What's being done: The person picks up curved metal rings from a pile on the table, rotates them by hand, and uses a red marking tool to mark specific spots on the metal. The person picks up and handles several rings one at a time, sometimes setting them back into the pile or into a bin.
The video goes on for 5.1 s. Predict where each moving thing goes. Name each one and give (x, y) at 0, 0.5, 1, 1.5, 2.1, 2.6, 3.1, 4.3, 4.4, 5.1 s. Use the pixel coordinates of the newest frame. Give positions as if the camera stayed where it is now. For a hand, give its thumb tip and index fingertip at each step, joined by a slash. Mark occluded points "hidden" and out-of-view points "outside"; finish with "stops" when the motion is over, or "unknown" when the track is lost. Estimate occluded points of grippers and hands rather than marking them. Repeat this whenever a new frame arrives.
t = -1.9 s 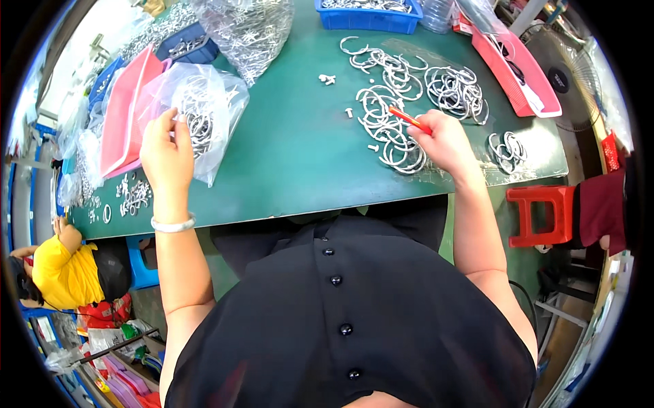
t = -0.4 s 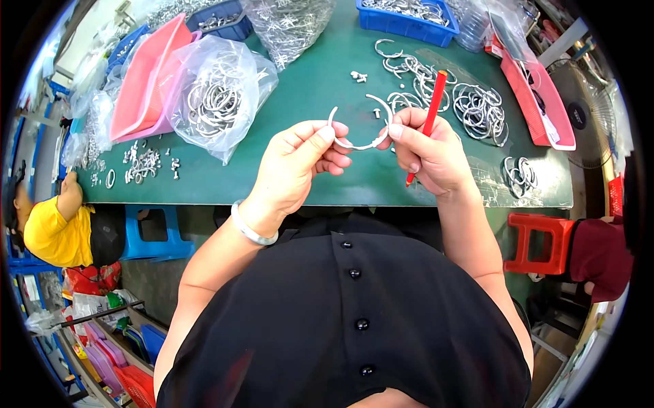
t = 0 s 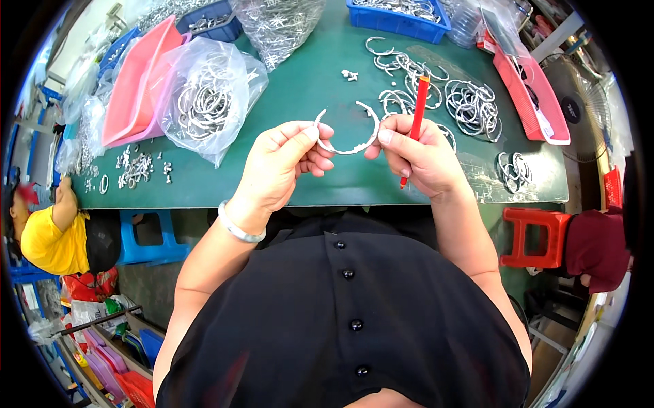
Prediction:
red marking pencil: (415, 133) (417, 132) (419, 163) (399, 177) (383, 194) (368, 209) (382, 197) (395, 84) (406, 77) (422, 95)
curved silver metal ring: (347, 151) (349, 141) (351, 140) (336, 141) (338, 139) (324, 150) (316, 143) hidden hidden hidden
left hand: (311, 128)/(328, 133) (319, 137)/(327, 127) (317, 142)/(324, 122) (320, 138)/(336, 126) (325, 142)/(343, 136) (327, 139)/(340, 129) (294, 132)/(307, 132) (208, 87)/(209, 70) (207, 98)/(206, 84) (267, 143)/(267, 133)
right hand: (384, 132)/(380, 140) (380, 136)/(380, 138) (378, 152)/(376, 135) (352, 166)/(358, 152) unknown

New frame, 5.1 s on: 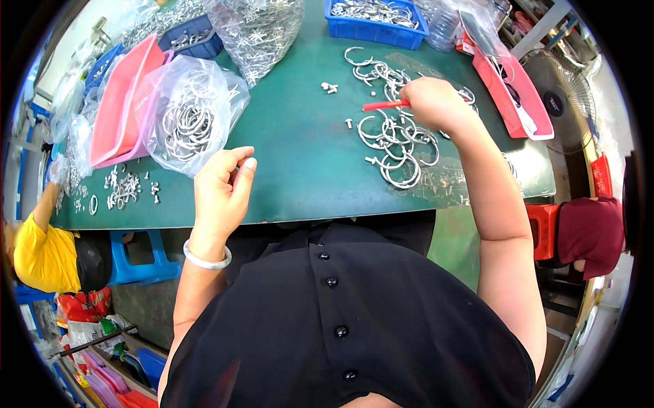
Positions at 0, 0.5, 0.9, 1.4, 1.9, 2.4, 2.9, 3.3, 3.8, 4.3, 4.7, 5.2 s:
red marking pencil: (402, 103) (410, 102) (411, 110) (398, 78) (356, 124) (351, 128) (353, 128) (362, 152) (364, 154) (337, 141) (346, 132) (459, 100)
curved silver metal ring: hidden hidden hidden (349, 128) (294, 169) (291, 169) (289, 170) (281, 158) (285, 160) (290, 177) (294, 172) (167, 131)
left hand: (250, 161)/(250, 151) (265, 174)/(264, 163) (269, 181)/(267, 169) (283, 172)/(290, 158) (255, 156)/(276, 155) (252, 154)/(271, 155) (252, 154)/(269, 147) (250, 168)/(257, 149) (251, 168)/(258, 149) (275, 162)/(292, 164) (269, 161)/(286, 163) (154, 131)/(157, 131)
right hand: (422, 105)/(414, 103) (424, 109)/(421, 109) (422, 118)/(423, 117) (365, 87)/(364, 92) (318, 124)/(311, 131) (314, 127)/(308, 136) (312, 134)/(306, 137) (318, 152)/(306, 142) (322, 155)/(311, 142) (288, 147)/(291, 143) (299, 132)/(306, 136) (428, 86)/(426, 91)

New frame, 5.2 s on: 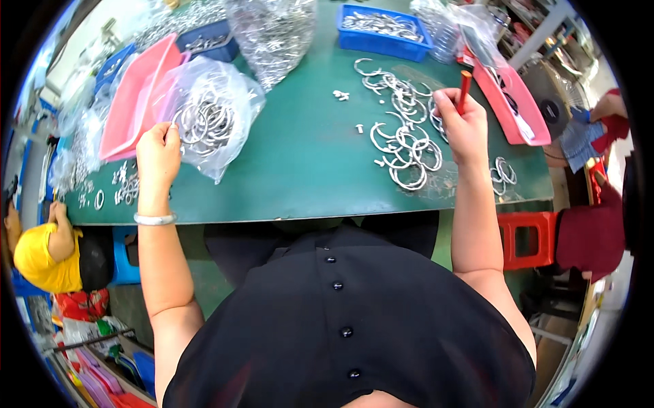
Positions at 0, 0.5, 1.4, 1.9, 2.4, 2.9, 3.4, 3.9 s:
red marking pencil: (461, 106) (401, 104) (442, 79) (424, 82) (425, 81) (414, 80) (405, 78) (404, 74)
clear plastic bag of metal rings: (209, 115) (214, 115) (224, 106) (215, 108) (212, 110) (224, 104) (224, 101) (219, 107)
left hand: (171, 126)/(174, 127) (217, 75)/(204, 57) (230, 66)/(224, 64) (198, 145)/(193, 144) (169, 119)/(168, 119) (222, 135)/(221, 129) (268, 169)/(262, 116) (292, 162)/(296, 136)
right hand: (433, 94)/(431, 99) (395, 108)/(404, 107) (433, 90)/(433, 88) (424, 94)/(422, 90) (422, 92)/(423, 89) (416, 88)/(419, 82) (408, 85)/(411, 82) (391, 84)/(389, 90)

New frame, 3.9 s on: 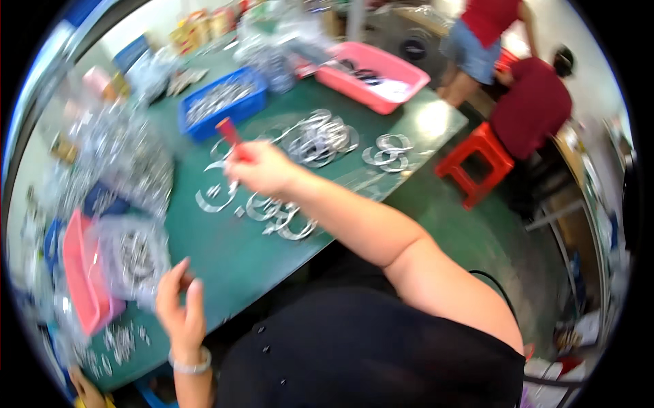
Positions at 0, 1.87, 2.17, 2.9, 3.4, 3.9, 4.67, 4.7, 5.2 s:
red marking pencil: (238, 149) (245, 209) (246, 209) (246, 215) (246, 215) (246, 216) (246, 218) (248, 216) (254, 239)
curved silver metal ring: (216, 206) (219, 245) (218, 243) (217, 243) (218, 243) (218, 245) (217, 253) (217, 253) (240, 273)
right hand: (232, 166)/(234, 171) (225, 227)/(229, 227) stops

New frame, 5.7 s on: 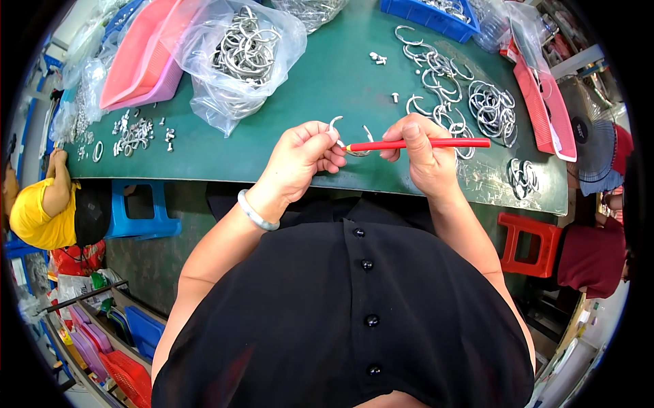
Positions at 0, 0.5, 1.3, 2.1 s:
red marking pencil: (417, 144) (421, 141) (444, 129) (456, 135)
curved silver metal ring: (353, 152) (353, 153) (353, 152) (346, 141)
left hand: (333, 130)/(338, 140) (334, 130)/(337, 139) (333, 129)/(337, 139) (316, 123)/(323, 127)
right hand: (407, 125)/(389, 140) (413, 121)/(395, 136) (445, 105)/(418, 123) (479, 110)/(442, 129)

